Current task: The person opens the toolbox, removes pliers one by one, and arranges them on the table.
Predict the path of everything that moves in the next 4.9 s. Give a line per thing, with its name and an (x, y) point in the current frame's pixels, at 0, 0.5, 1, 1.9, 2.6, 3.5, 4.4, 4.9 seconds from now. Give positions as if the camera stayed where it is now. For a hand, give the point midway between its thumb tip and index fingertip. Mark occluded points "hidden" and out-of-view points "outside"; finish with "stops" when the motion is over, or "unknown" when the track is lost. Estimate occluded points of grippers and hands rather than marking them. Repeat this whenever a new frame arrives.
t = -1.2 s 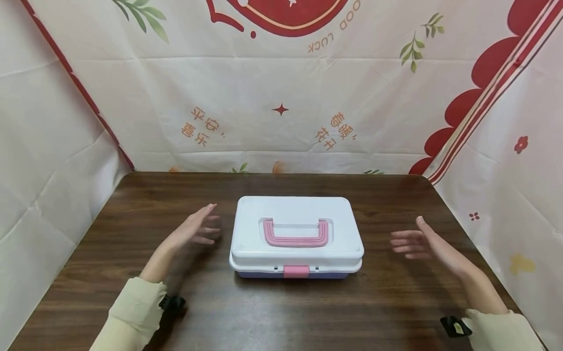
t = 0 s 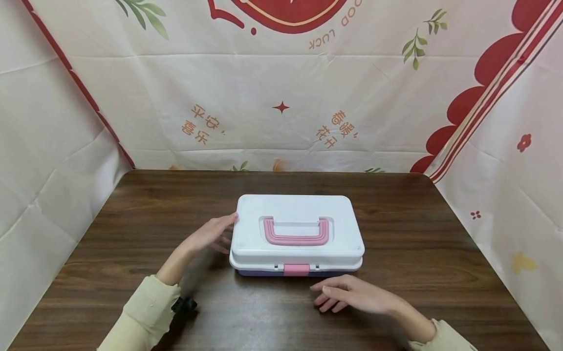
right hand: (327, 288) (310, 281) (307, 273) (305, 275) (309, 287) (318, 285) (343, 253) (345, 256)

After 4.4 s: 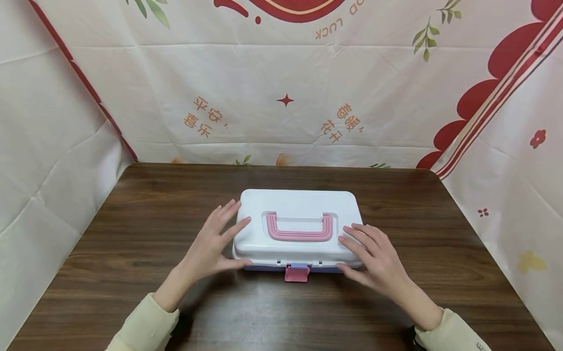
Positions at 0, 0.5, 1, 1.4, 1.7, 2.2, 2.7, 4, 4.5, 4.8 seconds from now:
white and purple toolbox: (300, 230) (300, 230) (300, 230) (300, 231) (299, 230) (299, 229) (300, 227) (300, 224) (299, 217) (299, 214)
left hand: (260, 242) (265, 253) (263, 252) (263, 247) (264, 244) (262, 228) (258, 225) (252, 194) (252, 172) (253, 160)
right hand: (348, 252) (349, 254) (350, 255) (350, 252) (352, 249) (358, 240) (361, 231) (362, 200) (360, 177) (358, 162)

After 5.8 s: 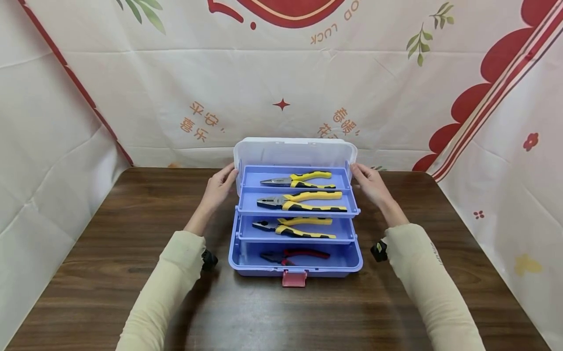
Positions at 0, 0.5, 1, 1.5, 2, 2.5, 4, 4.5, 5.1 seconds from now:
yellow needle-nose pliers: (296, 181) (296, 181) (296, 181) (296, 181) (296, 181) (296, 181) (288, 157) stops
left hand: (247, 166) (251, 175) (252, 184) (252, 185) (247, 181) (247, 202) (254, 220) stops
right hand: (359, 165) (351, 174) (347, 181) (348, 183) (361, 153) (328, 137) (298, 155) stops

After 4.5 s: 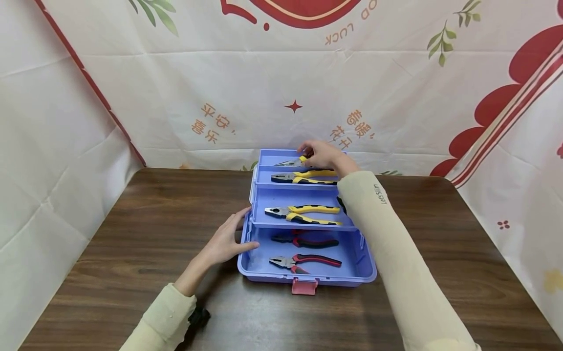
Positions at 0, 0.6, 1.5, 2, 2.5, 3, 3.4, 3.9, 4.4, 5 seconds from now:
yellow needle-nose pliers: (302, 161) (302, 161) (314, 151) (335, 148) (360, 149) (376, 161) (390, 176) (391, 203) (385, 227) (382, 238)
right hand: (309, 158) (310, 161) (318, 149) (339, 143) (364, 141) (380, 149) (396, 165) (397, 192) (390, 218) (387, 229)

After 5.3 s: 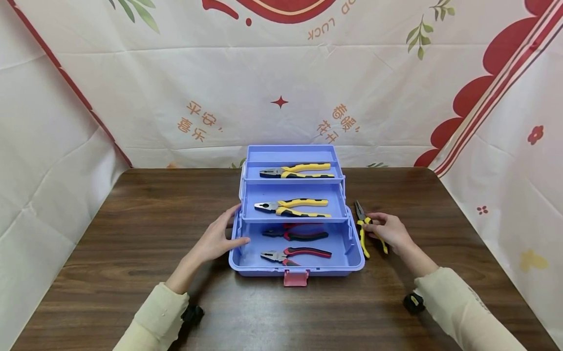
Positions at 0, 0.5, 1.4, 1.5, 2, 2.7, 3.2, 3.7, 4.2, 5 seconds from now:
right hand: (375, 221) (379, 223) (358, 158) (349, 154) (309, 157) (297, 166) (295, 170) stops

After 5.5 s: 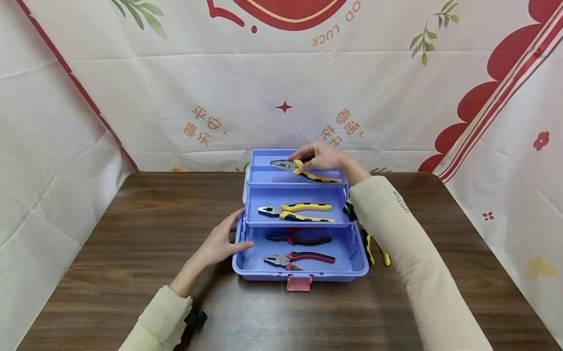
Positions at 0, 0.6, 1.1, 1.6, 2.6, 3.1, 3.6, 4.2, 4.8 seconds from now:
yellow and black combination pliers: (304, 169) (317, 152) (351, 142) (390, 168) (402, 226) (399, 234) (401, 236) (396, 233) (396, 233)
right hand: (303, 164) (321, 143) (357, 130) (396, 156) (409, 212) (404, 219) (405, 222) (406, 212) (342, 178)

